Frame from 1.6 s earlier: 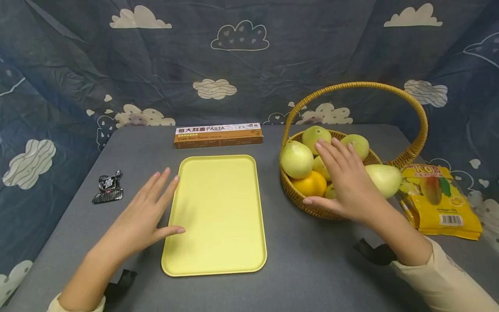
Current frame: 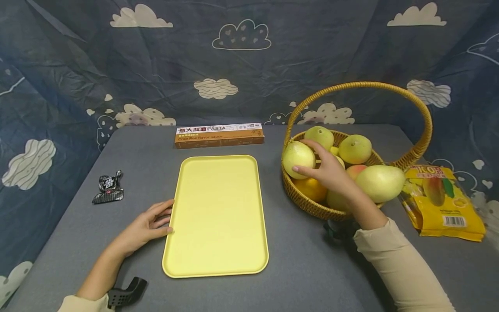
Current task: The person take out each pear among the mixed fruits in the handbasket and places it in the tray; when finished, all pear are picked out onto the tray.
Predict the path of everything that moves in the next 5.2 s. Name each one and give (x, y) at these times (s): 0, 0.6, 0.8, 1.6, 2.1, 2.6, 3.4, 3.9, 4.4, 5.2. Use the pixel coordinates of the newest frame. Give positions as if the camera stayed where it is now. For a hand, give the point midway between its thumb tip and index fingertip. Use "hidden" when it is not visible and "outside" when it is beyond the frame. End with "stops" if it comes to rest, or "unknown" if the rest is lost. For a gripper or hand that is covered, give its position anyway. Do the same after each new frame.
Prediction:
pale green pear: (299, 159) (272, 153) (240, 153) (212, 169) stops
right hand: (303, 153) (278, 148) (248, 150) (218, 165) (215, 160) (240, 159) (374, 161) (402, 168) (402, 174) (390, 179)

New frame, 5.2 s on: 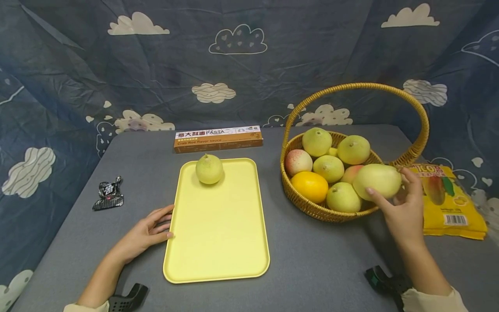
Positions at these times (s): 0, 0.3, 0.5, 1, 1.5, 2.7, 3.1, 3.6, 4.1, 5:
pale green pear: (377, 182) (375, 182) (363, 181) (276, 165) (242, 166) (238, 168) stops
right hand: (389, 178) (385, 180) (372, 178) (287, 162) (248, 160) (246, 158) (288, 161) (343, 147) (352, 146) (357, 144)

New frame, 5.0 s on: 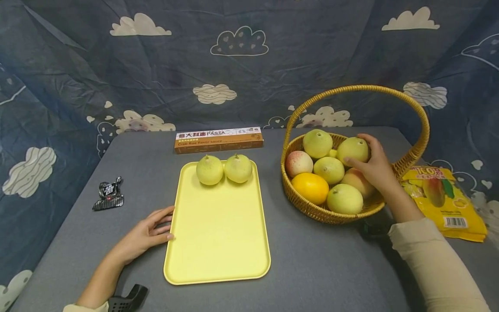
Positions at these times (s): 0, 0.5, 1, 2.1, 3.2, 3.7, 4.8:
pale green pear: (352, 152) (355, 150) (334, 156) (217, 195) (213, 198) stops
right hand: (358, 145) (359, 145) (338, 148) (220, 191) (224, 187) (280, 172) (321, 134)

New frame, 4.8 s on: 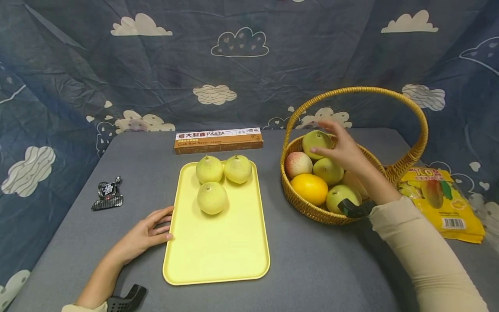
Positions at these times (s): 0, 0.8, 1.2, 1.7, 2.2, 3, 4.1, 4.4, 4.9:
pale green pear: (317, 144) (316, 144) (318, 143) (323, 143) (281, 165) (245, 193) stops
right hand: (321, 135) (318, 139) (320, 138) (326, 134) (286, 161) (248, 189) (316, 184) (338, 188) (340, 193)

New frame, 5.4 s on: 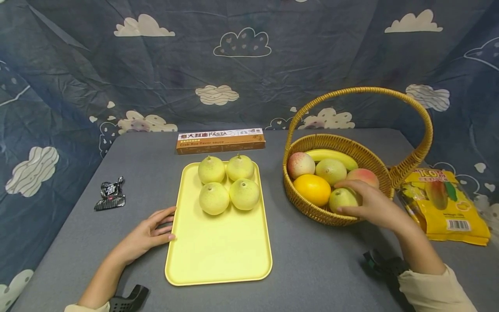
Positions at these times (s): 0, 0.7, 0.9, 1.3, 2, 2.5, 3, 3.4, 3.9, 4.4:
pale green pear: (345, 201) (337, 189) (305, 202) (254, 224) (219, 236) (214, 238) stops
right hand: (341, 197) (340, 184) (309, 196) (258, 220) (222, 230) (219, 230) (278, 197) (326, 170) (335, 167) (333, 171)

